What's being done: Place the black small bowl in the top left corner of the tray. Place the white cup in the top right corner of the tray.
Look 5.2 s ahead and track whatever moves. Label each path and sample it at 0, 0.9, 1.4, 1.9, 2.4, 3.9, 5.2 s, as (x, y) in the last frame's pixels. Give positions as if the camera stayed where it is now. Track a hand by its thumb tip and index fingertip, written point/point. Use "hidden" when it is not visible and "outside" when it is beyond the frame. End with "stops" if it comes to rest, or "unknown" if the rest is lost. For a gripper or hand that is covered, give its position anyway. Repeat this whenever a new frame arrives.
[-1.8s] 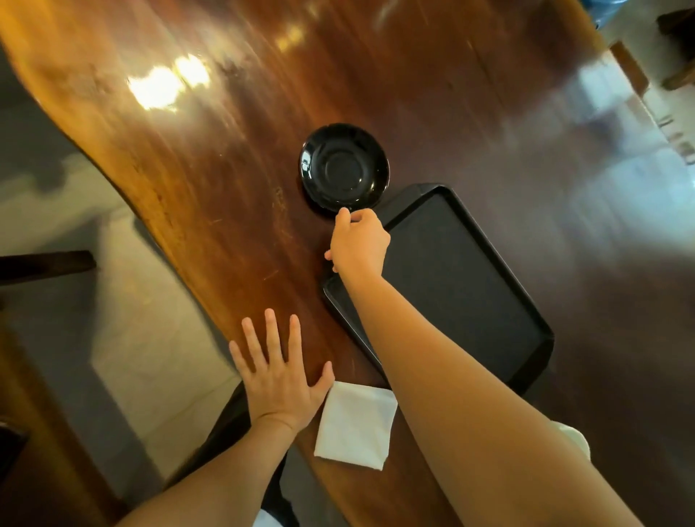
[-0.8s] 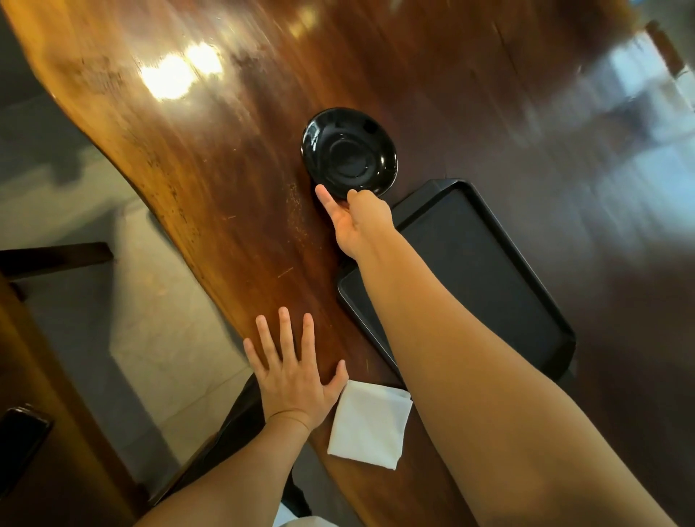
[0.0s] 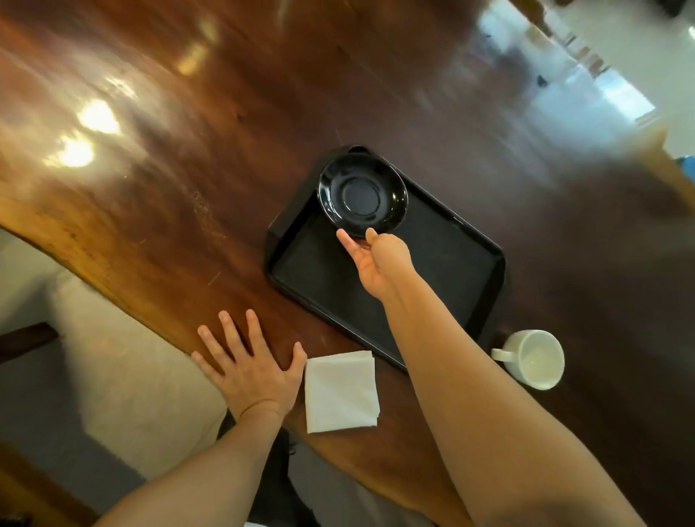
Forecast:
small black bowl: (363, 195) (372, 201) stops
white cup: (535, 359) (535, 359) (535, 359) (535, 359) (535, 359) (532, 326) (473, 274)
right hand: (360, 240)/(368, 228) (366, 240)/(366, 243) (402, 279)/(394, 277) (471, 349)/(463, 351) (510, 358)/(491, 360) (507, 342)/(507, 344) (460, 297)/(456, 301)

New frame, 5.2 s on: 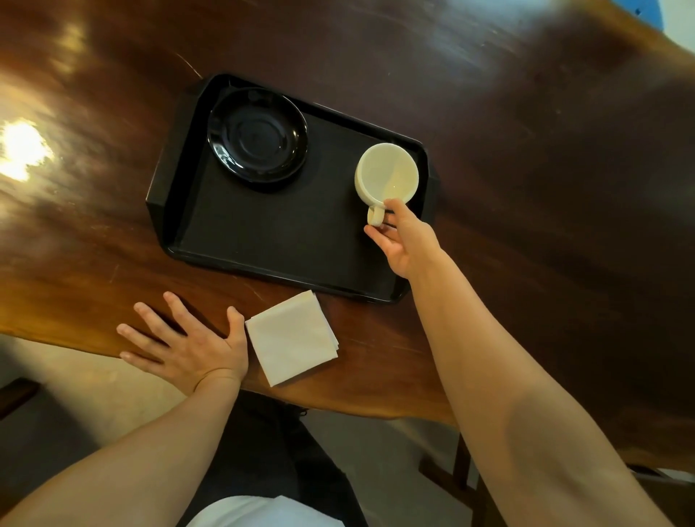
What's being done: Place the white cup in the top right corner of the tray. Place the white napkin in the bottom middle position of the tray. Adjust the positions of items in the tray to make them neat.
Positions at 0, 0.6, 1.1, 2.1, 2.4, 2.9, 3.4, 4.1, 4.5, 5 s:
folded white napkin: (292, 338) (292, 338) (288, 337) (315, 337) (320, 337) (331, 290) (324, 245) (313, 241) stops
left hand: (228, 312)/(165, 298) (228, 310)/(165, 299) (228, 310)/(165, 298) (228, 308)/(165, 298) (227, 308)/(165, 298) (229, 307)/(165, 298) (226, 309)/(163, 299) (229, 312)/(168, 300) (234, 315)/(168, 301) (263, 297)/(204, 279)
right hand: (380, 205)/(383, 211) (307, 315)/(323, 293) (291, 336)/(321, 294) (322, 335)/(325, 314) (323, 332)/(328, 307) (339, 300)/(343, 267) (331, 246)/(340, 221) (323, 248)/(352, 226) (322, 261)/(354, 234) (330, 257)/(354, 233)

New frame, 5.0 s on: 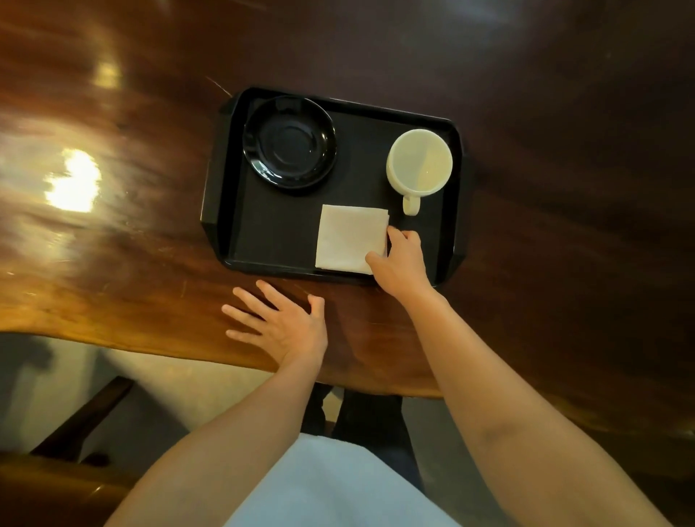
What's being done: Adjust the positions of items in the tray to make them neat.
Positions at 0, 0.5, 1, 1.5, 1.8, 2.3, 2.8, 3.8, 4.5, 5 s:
white cup: (419, 164) (419, 162) (420, 160) (428, 141) (434, 134) stops
folded white napkin: (352, 239) (352, 241) (352, 241) (352, 241) (352, 241) (352, 241) (352, 241) (352, 241) (347, 242) (352, 221)
right hand: (371, 252)/(392, 224) (412, 199)/(417, 205) (411, 197)/(400, 205) (418, 177)/(408, 185) (427, 169)/(416, 179) (414, 193)/(417, 192) (325, 184)/(326, 185) (328, 180)/(329, 168) (376, 234)/(372, 217) (388, 224)/(391, 226)

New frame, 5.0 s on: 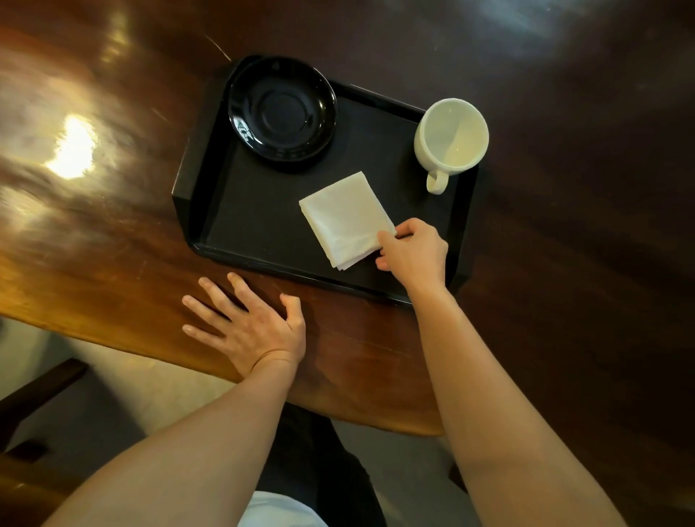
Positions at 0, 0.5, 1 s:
right hand: (387, 230)/(390, 233) (390, 248)/(385, 253) (393, 245)/(393, 247)

